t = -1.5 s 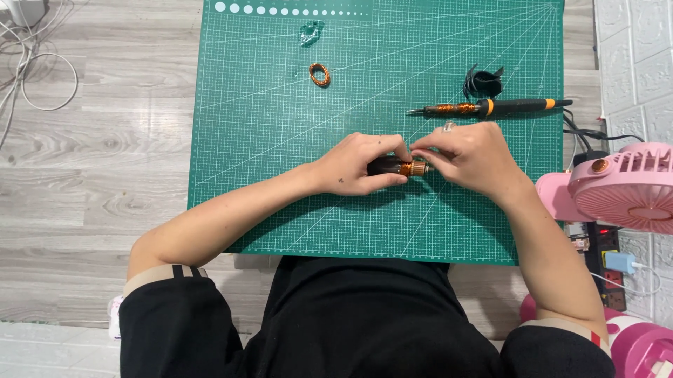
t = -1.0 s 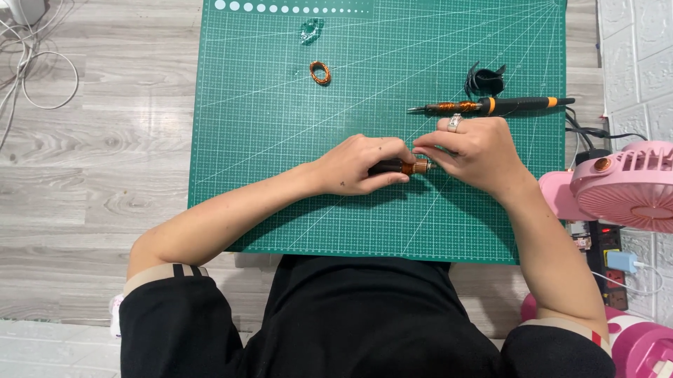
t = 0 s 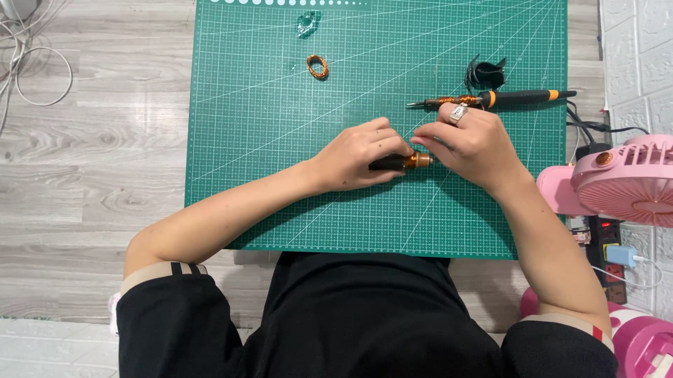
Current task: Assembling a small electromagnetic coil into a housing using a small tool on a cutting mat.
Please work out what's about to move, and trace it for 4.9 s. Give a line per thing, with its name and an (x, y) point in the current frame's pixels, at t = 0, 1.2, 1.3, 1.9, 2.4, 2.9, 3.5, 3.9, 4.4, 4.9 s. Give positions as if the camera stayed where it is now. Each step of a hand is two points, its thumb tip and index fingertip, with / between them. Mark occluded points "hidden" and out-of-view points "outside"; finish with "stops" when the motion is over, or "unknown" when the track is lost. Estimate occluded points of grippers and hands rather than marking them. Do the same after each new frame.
dark-handled tool with copper coil and bronze collar: (401, 162) (389, 132) (389, 126) (396, 139) (399, 159) (393, 143) (387, 126) (393, 135) (398, 160) (399, 163)
left hand: (402, 170)/(404, 156) (397, 137)/(394, 121) (395, 136)/(392, 118) (402, 151)/(402, 130) (402, 166)/(401, 152) (398, 150)/(397, 135) (396, 134)/(393, 114) (399, 143)/(397, 125) (405, 171)/(409, 154) (399, 169)/(402, 157)
right hand: (418, 131)/(424, 133) (406, 137)/(402, 135) (404, 137)/(397, 135) (420, 139)/(407, 136) (412, 134)/(418, 134) (410, 136)/(408, 137) (419, 136)/(405, 140) (420, 138)/(404, 141) (415, 135)/(418, 138) (410, 142)/(418, 140)

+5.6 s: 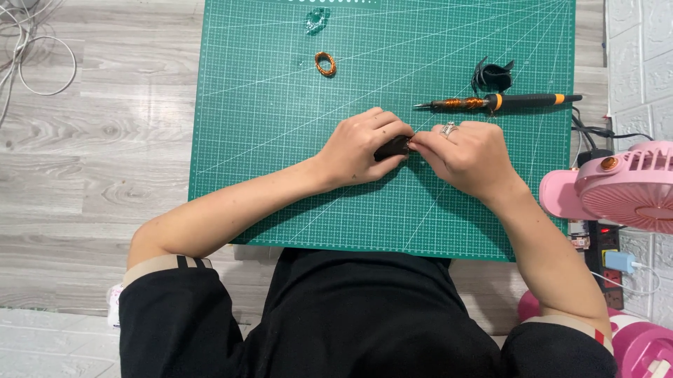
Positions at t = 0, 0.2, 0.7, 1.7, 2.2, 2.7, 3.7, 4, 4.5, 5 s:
dark-handled tool with copper coil and bronze collar: (401, 145) (402, 135) (395, 117) (399, 143) (401, 135) (400, 123) (380, 101) (369, 90) stops
black and orange screwdriver with copper-wrapped shaft: (498, 102) (498, 102) (498, 102) (498, 102) (498, 102) (498, 102) (498, 102) (501, 117) stops
left hand: (403, 154)/(409, 136) (403, 145)/(409, 126) (404, 130)/(403, 104) (408, 156)/(414, 134) (405, 148)/(409, 127) (405, 135)/(405, 111) (391, 106)/(398, 101) (379, 93)/(387, 92) stops
right hand: (418, 138)/(424, 141) (415, 142)/(423, 145) (434, 132)/(419, 133) (415, 139)/(422, 140) (422, 136)/(415, 139) (427, 134)/(414, 130) (426, 136)/(407, 126) (434, 133)/(409, 127) (438, 133)/(412, 135) (434, 136)/(407, 144)

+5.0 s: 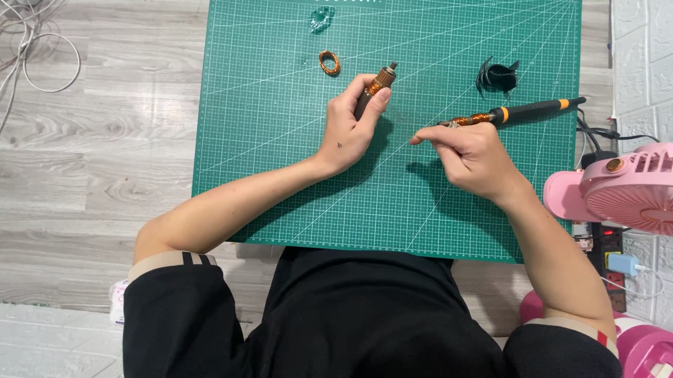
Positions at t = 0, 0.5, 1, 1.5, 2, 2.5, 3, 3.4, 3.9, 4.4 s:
dark-handled tool with copper coil and bronze collar: (372, 90) (381, 93) (385, 96) (379, 100) (390, 106) (390, 108) (392, 111) (389, 104) stops
left hand: (383, 91)/(391, 93) (394, 94)/(398, 93) (391, 95)/(407, 103) (377, 79)/(396, 94) (397, 105)/(408, 111) (401, 107)/(413, 116) (403, 113)/(414, 121) (399, 105)/(409, 113) stops
right hand: (439, 136)/(411, 143) (429, 147)/(404, 153) (421, 137)/(408, 140) (415, 134)/(416, 132) (404, 136)/(400, 135) (421, 124)/(427, 138) (433, 119)/(437, 135) (427, 122)/(440, 107) (426, 133)/(428, 127) (431, 122)/(437, 131)

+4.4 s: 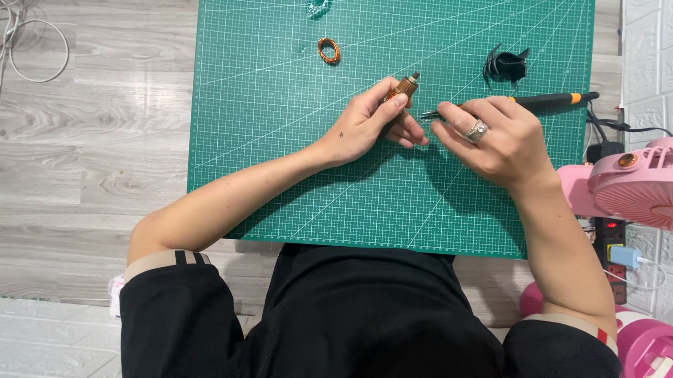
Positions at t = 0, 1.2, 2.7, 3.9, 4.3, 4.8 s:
dark-handled tool with copper coil and bronze collar: (393, 97) (391, 94) (372, 73) (406, 131) (410, 144) (416, 153)
left hand: (403, 96)/(413, 107) (401, 94)/(411, 103) (379, 70)/(390, 78) (417, 143)/(420, 128) (420, 157)/(423, 135) (416, 165)/(429, 147)
right hand: (437, 116)/(444, 125) (429, 125)/(440, 128) (433, 134)/(424, 142) (423, 137)/(420, 138) (434, 131)/(428, 130) (431, 124)/(433, 125)

